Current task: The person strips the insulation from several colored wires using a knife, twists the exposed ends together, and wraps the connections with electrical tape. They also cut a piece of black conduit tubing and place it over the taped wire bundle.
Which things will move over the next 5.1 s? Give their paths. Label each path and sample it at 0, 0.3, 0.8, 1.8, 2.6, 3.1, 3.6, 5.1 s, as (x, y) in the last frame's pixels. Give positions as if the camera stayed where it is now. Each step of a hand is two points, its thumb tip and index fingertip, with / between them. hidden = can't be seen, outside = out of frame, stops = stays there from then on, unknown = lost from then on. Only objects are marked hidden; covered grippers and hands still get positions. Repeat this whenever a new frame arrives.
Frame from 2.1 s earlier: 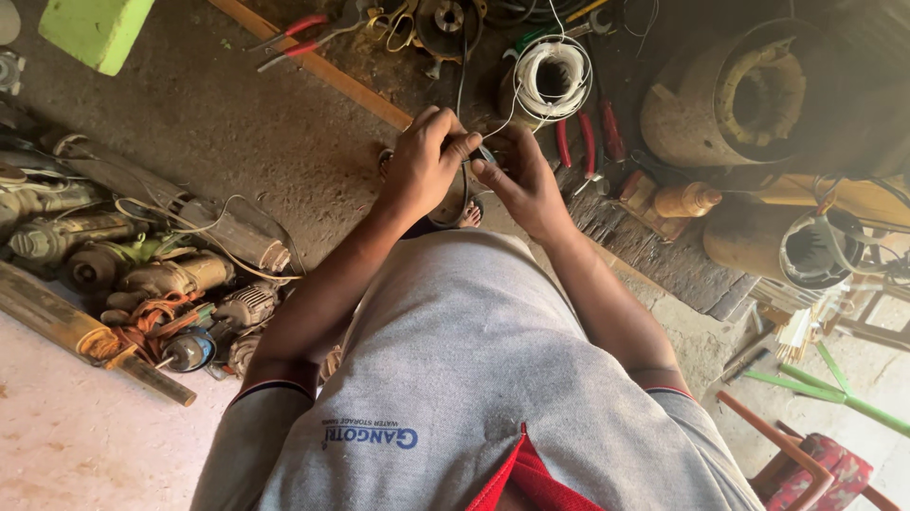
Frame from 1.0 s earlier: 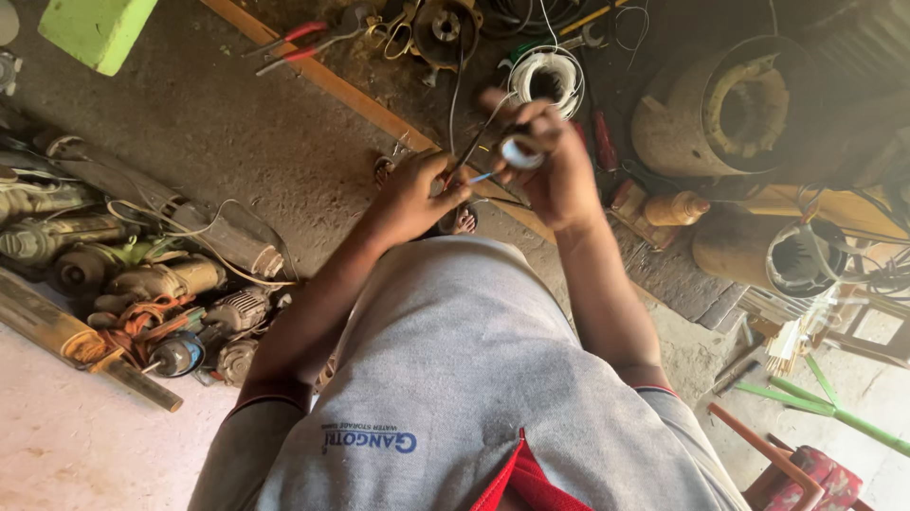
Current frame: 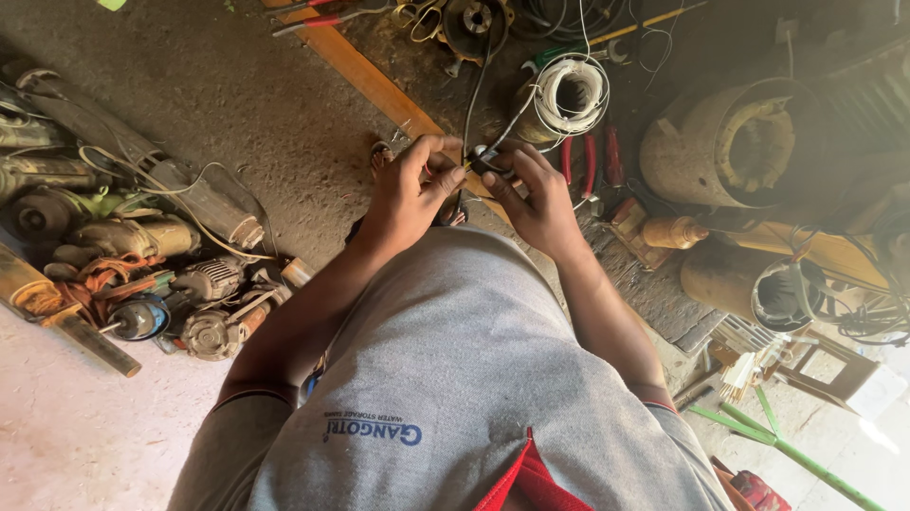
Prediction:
black electrical tape roll: (486, 159) (483, 174) (496, 155) (492, 121) (486, 139) (475, 128) (500, 129) (506, 117)
left hand: (459, 168)/(458, 152) (458, 159)/(458, 152) (464, 152)/(459, 137) (473, 141)/(472, 143) (480, 153)/(477, 160) (477, 155)/(483, 152) (479, 146)/(475, 164) (489, 145)/(488, 151)
right hand: (486, 178)/(491, 166) (495, 188)/(491, 188) (500, 171)/(507, 177) (496, 157)/(515, 105) (493, 170)/(509, 165) (539, 143)/(537, 123) (499, 164)/(518, 154) (528, 152)/(541, 137)

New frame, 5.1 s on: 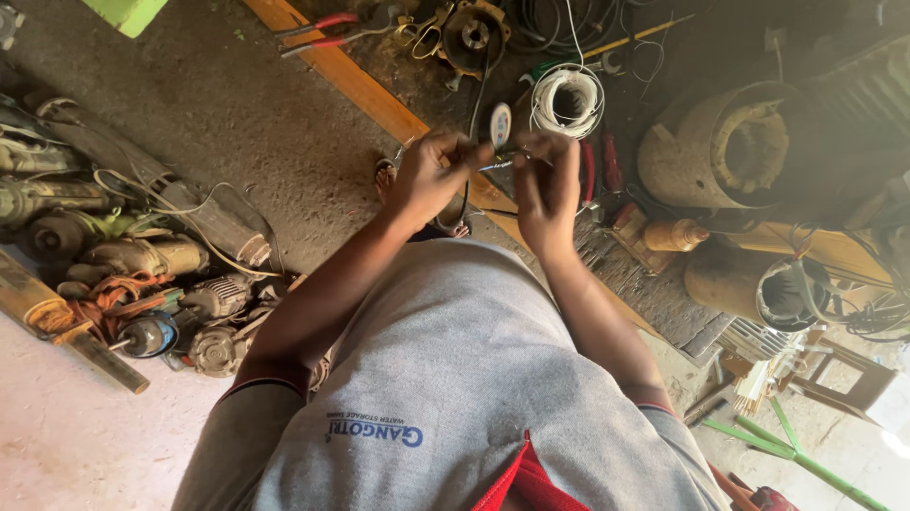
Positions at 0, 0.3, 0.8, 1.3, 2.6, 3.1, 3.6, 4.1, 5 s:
black electrical tape roll: (498, 125) (480, 140) (496, 126) (502, 169) (495, 148) (514, 166) (523, 167) (553, 135) (663, 12)
black cable with colored wires: (469, 173) (469, 177) (469, 177) (470, 172) (476, 180) (480, 189) (482, 193) (462, 192) (511, 219)
left hand: (484, 153)/(483, 159) (475, 142)/(461, 149) (482, 158)/(473, 162) (472, 149)/(466, 144) (483, 138)/(477, 157) (513, 149)/(488, 152) (505, 151)/(505, 148) (512, 139)/(504, 153) (534, 112)/(552, 103)
right hand: (522, 158)/(533, 143) (499, 165)/(505, 148) (513, 156)/(524, 141) (525, 154)/(535, 152) (493, 181)/(503, 159) (507, 173)/(511, 144) (534, 170)/(514, 158) (560, 178)/(564, 156) (539, 215)/(512, 195)

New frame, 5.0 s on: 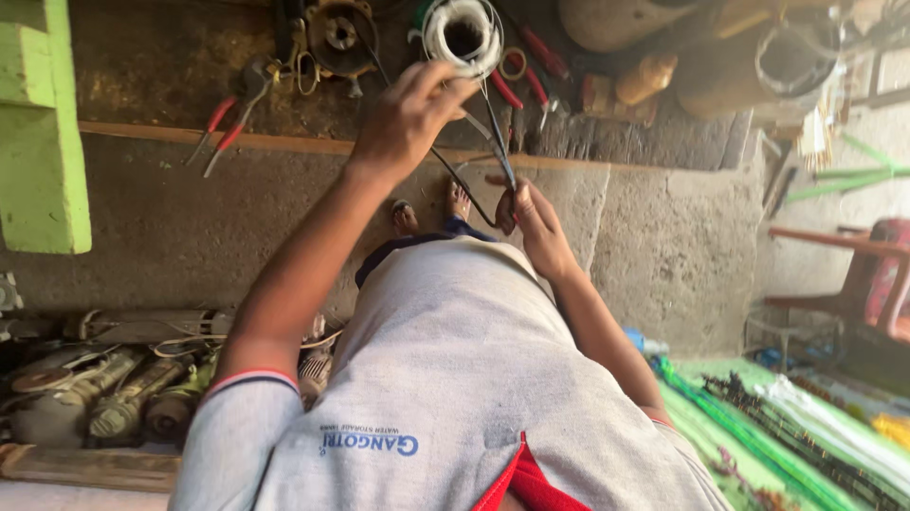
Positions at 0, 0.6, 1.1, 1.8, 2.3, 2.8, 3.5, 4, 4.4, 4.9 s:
left hand: (463, 107)/(473, 89) (472, 72)/(468, 71) (462, 63)/(459, 61) (416, 30)/(431, 33) (467, 91)/(468, 74) (460, 85)/(446, 78) unknown
right hand: (524, 191)/(492, 182) (516, 201)/(512, 173) (513, 197)/(510, 197) (508, 199)/(499, 195) (515, 198)/(513, 195) (513, 198)/(512, 199) (516, 198)/(512, 194) stops

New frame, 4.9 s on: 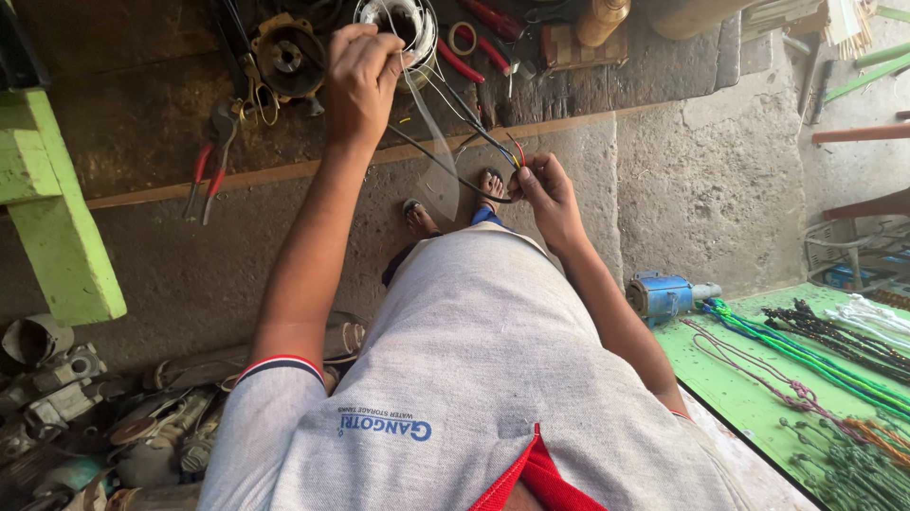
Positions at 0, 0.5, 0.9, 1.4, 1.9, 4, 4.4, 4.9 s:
white motor lead wire: (427, 125) (384, 93) (368, 133) (360, 119) (317, 54) hidden (447, 138) (445, 138)
red-handled cutters: (485, 61) (485, 61) (485, 61) (485, 61) (485, 61) (484, 20) hidden hidden
left hand: (406, 53)/(396, 36) (384, 52)/(388, 48) (386, 53)/(387, 54) (380, 51)/(387, 53) (389, 42)/(388, 44) outside (433, 67)/(437, 56) (439, 78)/(435, 66)
right hand: (524, 171)/(519, 167) (524, 171)/(517, 165) (523, 170)/(517, 165) (522, 171)/(518, 165) (523, 171)/(518, 166) (527, 172)/(522, 168) (528, 160)/(522, 162) (533, 154)/(526, 153)

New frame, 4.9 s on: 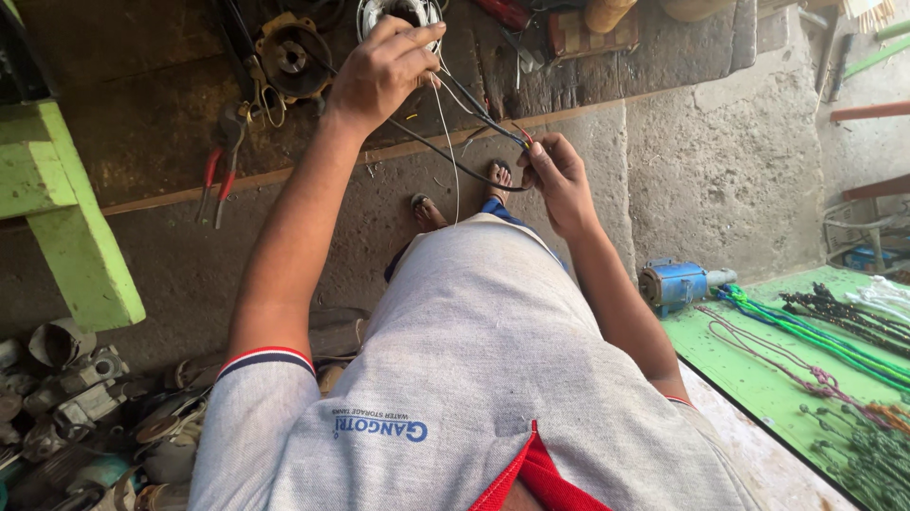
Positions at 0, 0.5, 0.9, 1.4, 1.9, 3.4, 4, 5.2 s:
black cable with colored wires: (528, 168) (526, 161) (533, 155) (535, 157) (539, 151) (542, 136) stops
white motor lead wire: (446, 135) (486, 97) (498, 101) (498, 101) (489, 95) (407, 116) (417, 133) (509, 16)
left hand: (439, 74)/(434, 63) (448, 74)/(438, 63) (450, 77)/(436, 66) (453, 77)/(439, 65) (456, 78)/(452, 57) (380, 130)/(372, 130) (407, 156)/(399, 152) (475, 47)/(467, 38)
right hand: (536, 149)/(528, 148) (525, 145)/(522, 136) (531, 135)/(528, 124) (532, 123)/(534, 102) (533, 117)/(533, 110) (554, 64)/(555, 61) outside (552, 97)/(524, 65)

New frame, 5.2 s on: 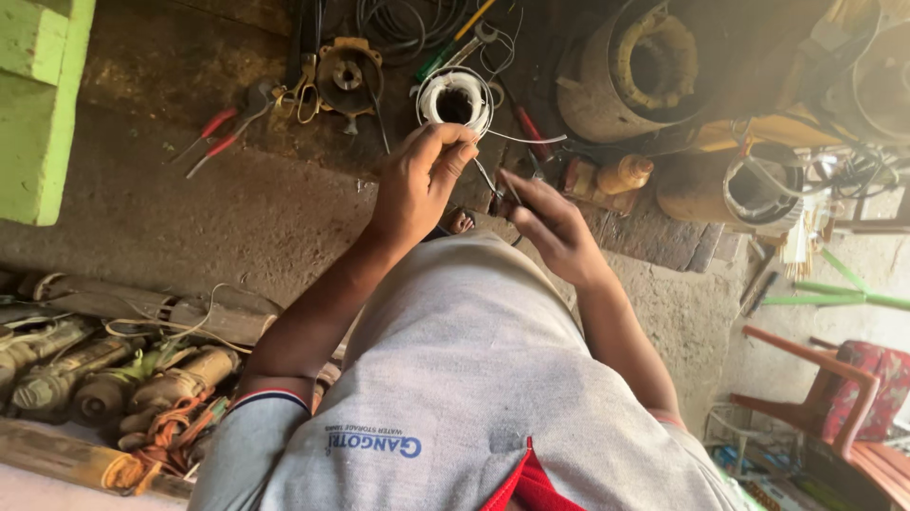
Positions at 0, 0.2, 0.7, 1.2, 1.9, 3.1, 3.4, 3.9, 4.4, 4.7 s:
white motor lead wire: (505, 136) (493, 140) (490, 141) (462, 161) (454, 158) (445, 167) (411, 148) (406, 133) (401, 131) (385, 136)
small knife: (510, 189) (508, 149) (488, 147) (475, 165) (475, 154) (519, 156) (638, 162) (530, 109) (450, 194) (460, 166)
left hand: (470, 147)/(466, 137) (472, 153)/(468, 141) (467, 157)/(460, 152) (459, 174)/(440, 176) (428, 162)/(402, 171) (443, 179)/(416, 185) (395, 153)/(384, 157) (402, 168)/(404, 161) (430, 176)/(421, 177) (433, 182)/(413, 188)
right hand: (519, 208)/(506, 173) (504, 179)/(487, 143) (489, 171)/(474, 135) (477, 191)/(474, 164) (482, 178)/(486, 144) (542, 188)/(530, 160) (615, 190)/(628, 169) (517, 127)/(515, 104) (456, 190)/(438, 157) (479, 190)/(465, 160)

